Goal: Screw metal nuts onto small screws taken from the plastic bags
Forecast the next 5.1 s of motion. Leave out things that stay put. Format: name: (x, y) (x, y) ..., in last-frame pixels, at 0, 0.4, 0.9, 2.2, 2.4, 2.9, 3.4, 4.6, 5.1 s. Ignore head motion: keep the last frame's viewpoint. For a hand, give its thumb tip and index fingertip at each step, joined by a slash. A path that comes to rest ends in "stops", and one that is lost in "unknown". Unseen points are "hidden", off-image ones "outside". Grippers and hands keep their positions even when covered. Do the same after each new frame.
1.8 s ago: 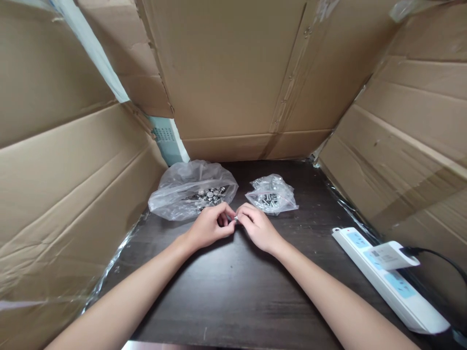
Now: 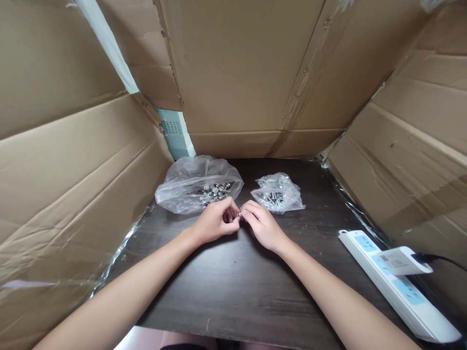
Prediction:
left hand: (237, 221)/(238, 217) (237, 219)/(238, 215) (237, 222)/(238, 218) (208, 192)/(205, 192) (205, 190)/(203, 189) (206, 190)/(206, 189) (207, 189)/(207, 187) (236, 224)/(246, 222) (237, 225)/(245, 223)
right hand: (242, 210)/(244, 223) (242, 211)/(242, 219) (241, 210)/(242, 222) (260, 201)/(256, 205) (275, 196)/(269, 201) (284, 195)/(281, 178) (279, 198)/(277, 198) (283, 191)/(280, 187) (286, 190)/(285, 190)

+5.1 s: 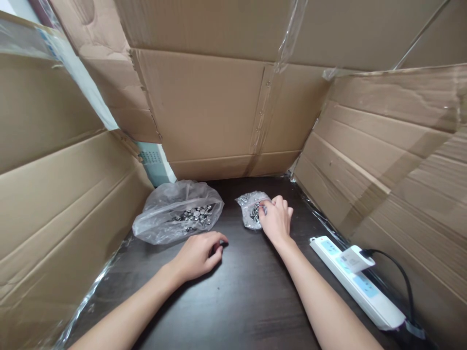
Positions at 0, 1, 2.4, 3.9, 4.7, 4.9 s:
left hand: (219, 248)/(227, 245) (221, 249)/(225, 250) (221, 249)/(226, 249) (224, 246)/(220, 253) stops
right hand: (262, 207)/(261, 207) (262, 208)/(260, 206) (254, 211)/(252, 214) (267, 211)/(262, 202) (262, 210)/(259, 207) (260, 210)/(259, 208)

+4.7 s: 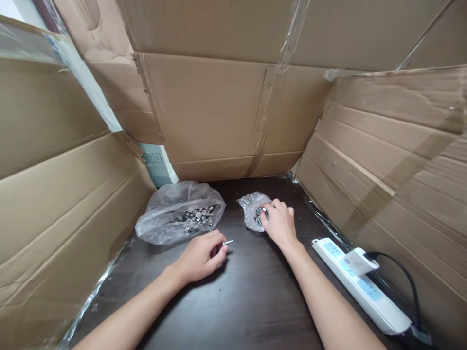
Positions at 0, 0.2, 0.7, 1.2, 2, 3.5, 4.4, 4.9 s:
small silver screw: (227, 242) (228, 243) (227, 242) (222, 231) (222, 229) (220, 238) (219, 241) (218, 241)
left hand: (226, 247)/(223, 253) (226, 247)/(223, 254) (226, 246)/(224, 253) (220, 235)/(224, 236) (221, 234)/(222, 237) unknown
right hand: (264, 211)/(261, 208) (262, 212)/(261, 209) (263, 211)/(260, 212) (232, 229)/(229, 234) (230, 231)/(225, 233) (226, 239)/(225, 243) (222, 243)/(222, 244) (222, 243)/(222, 242)

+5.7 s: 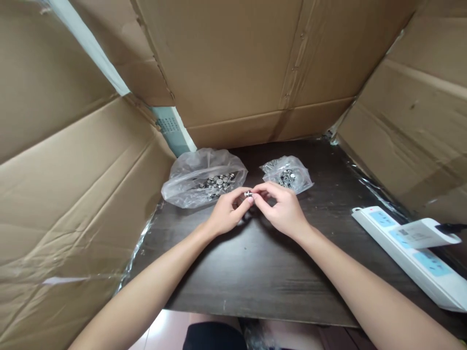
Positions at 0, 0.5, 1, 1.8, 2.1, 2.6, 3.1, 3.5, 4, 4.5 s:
small silver screw: (248, 194) (248, 201) (252, 208) (253, 208) (252, 209) (253, 208) (249, 204) (244, 200) stops
small metal nut: hidden hidden hidden hidden hidden hidden hidden (286, 178) (247, 196) (245, 197)
left hand: (254, 200)/(257, 195) (251, 205)/(249, 202) (254, 212)/(253, 209) (253, 213)/(254, 209) (253, 213)/(254, 210) (252, 212)/(254, 208) (251, 208)/(250, 207) (245, 204)/(244, 202) (244, 201)/(244, 200) (243, 200)/(244, 199)
right hand: (255, 195)/(253, 197) (277, 184)/(269, 184) (288, 179)/(286, 176) (294, 180)/(290, 182) (290, 181)/(285, 180) (285, 181)/(282, 180) (283, 181)/(282, 182) (282, 177)/(278, 178) (251, 195)/(245, 197) (248, 199)/(242, 196)

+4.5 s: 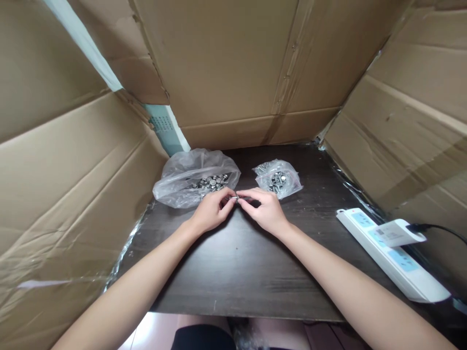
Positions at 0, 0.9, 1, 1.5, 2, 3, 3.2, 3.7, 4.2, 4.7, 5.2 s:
right hand: (240, 199)/(235, 196) (238, 200)/(236, 198) (238, 199)/(237, 201) (239, 197)/(245, 207) (240, 202)/(238, 202) (240, 198)/(246, 208) (238, 201)/(240, 203) (239, 199)/(243, 206) (242, 198)/(249, 221) (245, 197)/(245, 205) (244, 199)/(243, 204)

